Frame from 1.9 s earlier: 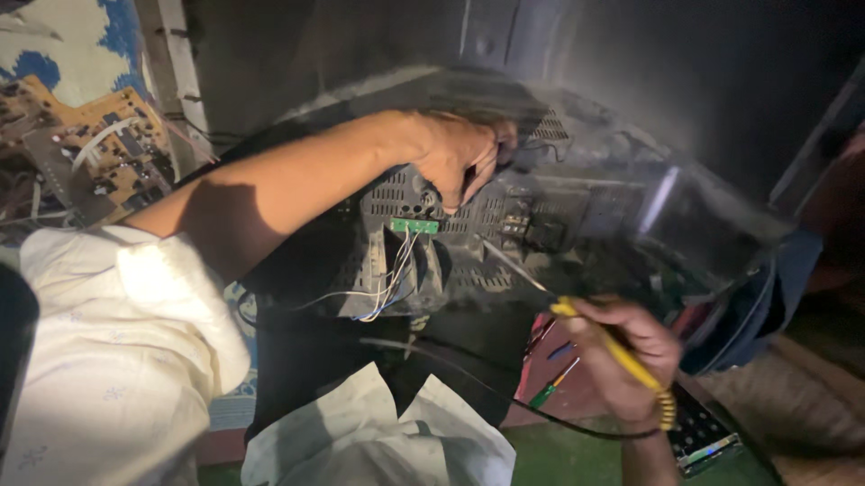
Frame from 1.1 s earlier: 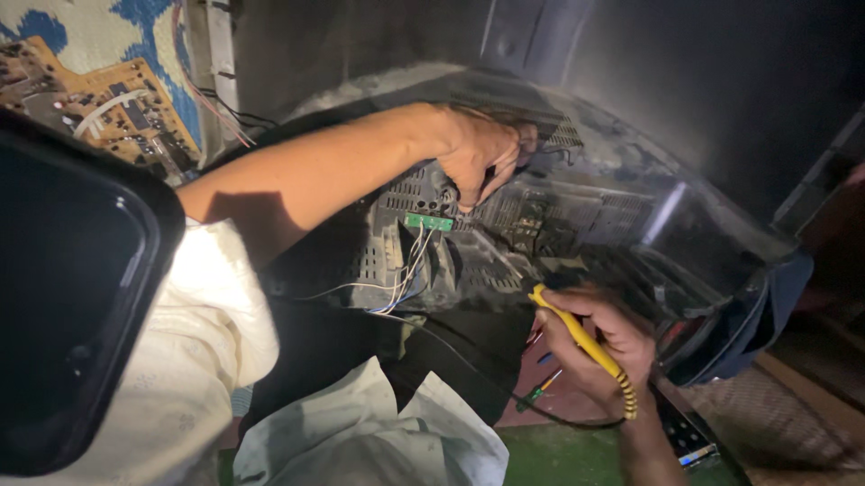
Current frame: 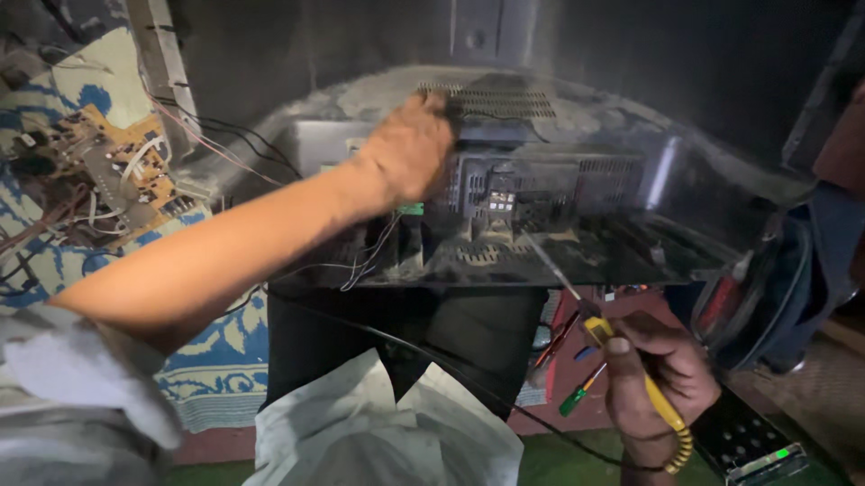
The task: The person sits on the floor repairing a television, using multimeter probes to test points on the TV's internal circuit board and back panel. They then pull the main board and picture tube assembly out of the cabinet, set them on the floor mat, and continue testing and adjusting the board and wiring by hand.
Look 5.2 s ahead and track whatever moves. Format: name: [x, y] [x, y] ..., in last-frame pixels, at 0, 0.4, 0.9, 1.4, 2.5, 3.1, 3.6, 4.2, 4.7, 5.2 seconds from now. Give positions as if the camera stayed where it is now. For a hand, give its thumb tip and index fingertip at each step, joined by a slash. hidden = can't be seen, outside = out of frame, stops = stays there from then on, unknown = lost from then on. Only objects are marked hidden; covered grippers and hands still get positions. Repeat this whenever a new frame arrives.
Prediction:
yellow soldering iron: [608, 339] [594, 328] [576, 319] [584, 328] [574, 328] [525, 289] [519, 278] [523, 277] [554, 313] [561, 317]
left hand: [440, 154]/[434, 135] [448, 157]/[449, 127] [435, 205]/[455, 194] [430, 194]/[446, 189] [450, 189]/[459, 181] [466, 186]/[470, 182] [465, 189]/[472, 181] [482, 179]/[484, 173] [454, 198]/[476, 193] [458, 164]/[477, 151]
right hand: [620, 338]/[627, 337] [594, 324]/[604, 315] [565, 321]/[583, 300] [578, 334]/[597, 312] [564, 336]/[583, 318] [513, 292]/[517, 267] [508, 283]/[511, 259] [513, 283]/[517, 257] [540, 316]/[551, 291] [544, 317]/[558, 295]

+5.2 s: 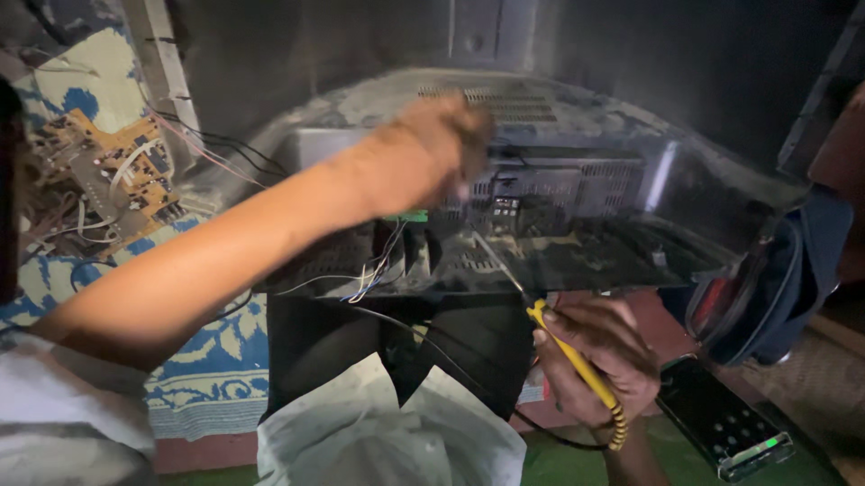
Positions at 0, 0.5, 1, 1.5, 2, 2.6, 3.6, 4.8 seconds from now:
yellow soldering iron: [554, 333] [568, 316] [531, 298] [522, 292] [520, 286] [520, 285] [523, 282] [516, 280]
left hand: [452, 183]/[471, 171] [451, 157]/[461, 135] [437, 206]/[454, 199] [446, 199]/[462, 187] [446, 203]/[460, 187] [443, 204]/[456, 191] stops
right hand: [538, 332]/[552, 313] [568, 316]/[575, 297] [519, 308]/[525, 283] [511, 302]/[513, 277] [511, 293]/[515, 272] [513, 290]/[518, 274] [515, 284]/[521, 270] [504, 280]/[508, 266]

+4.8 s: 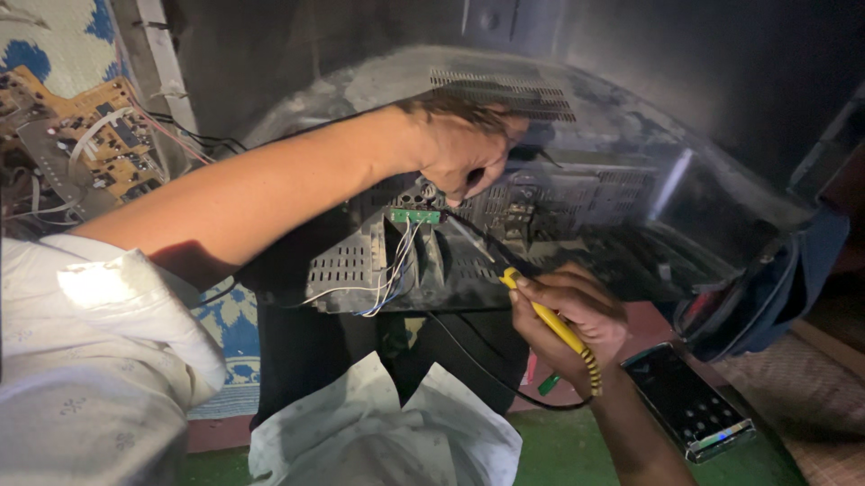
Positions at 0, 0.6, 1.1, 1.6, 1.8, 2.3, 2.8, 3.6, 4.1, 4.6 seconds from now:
yellow soldering iron: [528, 296] [527, 296] [525, 295] [524, 297] [523, 297] [523, 296] [523, 298] [525, 305] [575, 327] [586, 333]
left hand: [446, 204]/[464, 193] [443, 206]/[460, 196] [441, 206]/[458, 198] [441, 205]/[459, 198] [439, 204]/[458, 197] [438, 204]/[457, 198] [439, 204]/[458, 197] [435, 205]/[455, 199] [437, 201]/[460, 189] [444, 197]/[470, 169]
right hand: [515, 293]/[522, 283] [514, 293]/[519, 283] [512, 292]/[518, 282] [512, 292]/[517, 282] [513, 291]/[520, 283] [511, 292]/[518, 283] [511, 292]/[518, 283] [512, 305]/[520, 292] [569, 321]/[583, 314] [585, 327]/[598, 322]

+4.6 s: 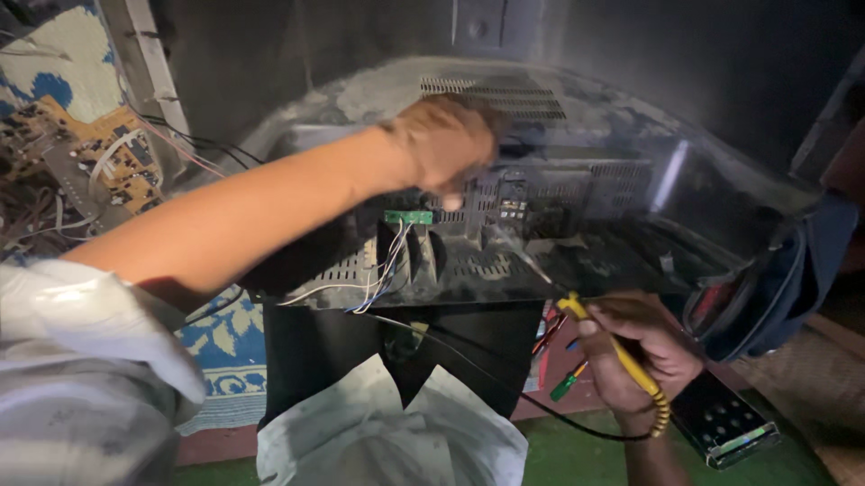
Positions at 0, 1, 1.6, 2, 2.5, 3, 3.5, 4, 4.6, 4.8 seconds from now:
yellow soldering iron: [587, 323] [533, 292] [528, 283] stops
left hand: [441, 196]/[465, 168] [434, 186]/[445, 187] [429, 174]/[446, 162] [432, 181]/[453, 157] [435, 191]/[462, 151] [434, 184]/[459, 144] stops
right hand: [585, 317]/[597, 310] [522, 290]/[530, 277] [516, 284]/[526, 272] stops

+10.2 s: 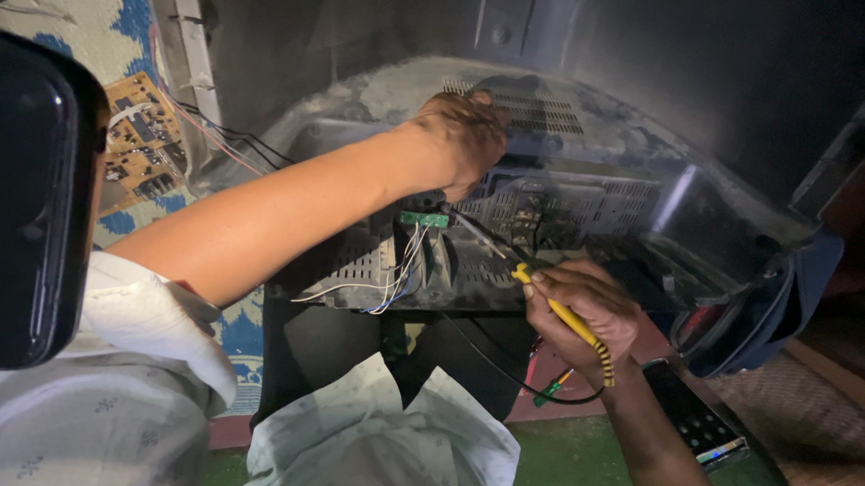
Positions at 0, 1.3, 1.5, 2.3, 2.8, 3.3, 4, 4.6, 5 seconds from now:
yellow soldering iron: [538, 290] [635, 356] [635, 387] outside [141, 447] [162, 444] stops
blue-handled pliers: hidden hidden hidden hidden hidden hidden [562, 252] [491, 229] [488, 224]
left hand: [446, 190]/[470, 159] [452, 150]/[469, 114] [449, 175]/[463, 143] outside [158, 435]/[155, 439] [150, 424]/[117, 430] [428, 168]/[458, 157] [447, 174]/[466, 180] [446, 173]/[458, 165]
right hand: [526, 288]/[535, 279] [634, 355]/[646, 356] [647, 399]/[652, 393] outside [418, 359]/[407, 345] [398, 234]/[448, 209] [552, 282]/[570, 229] [490, 240]/[500, 216] [485, 238]/[489, 202]

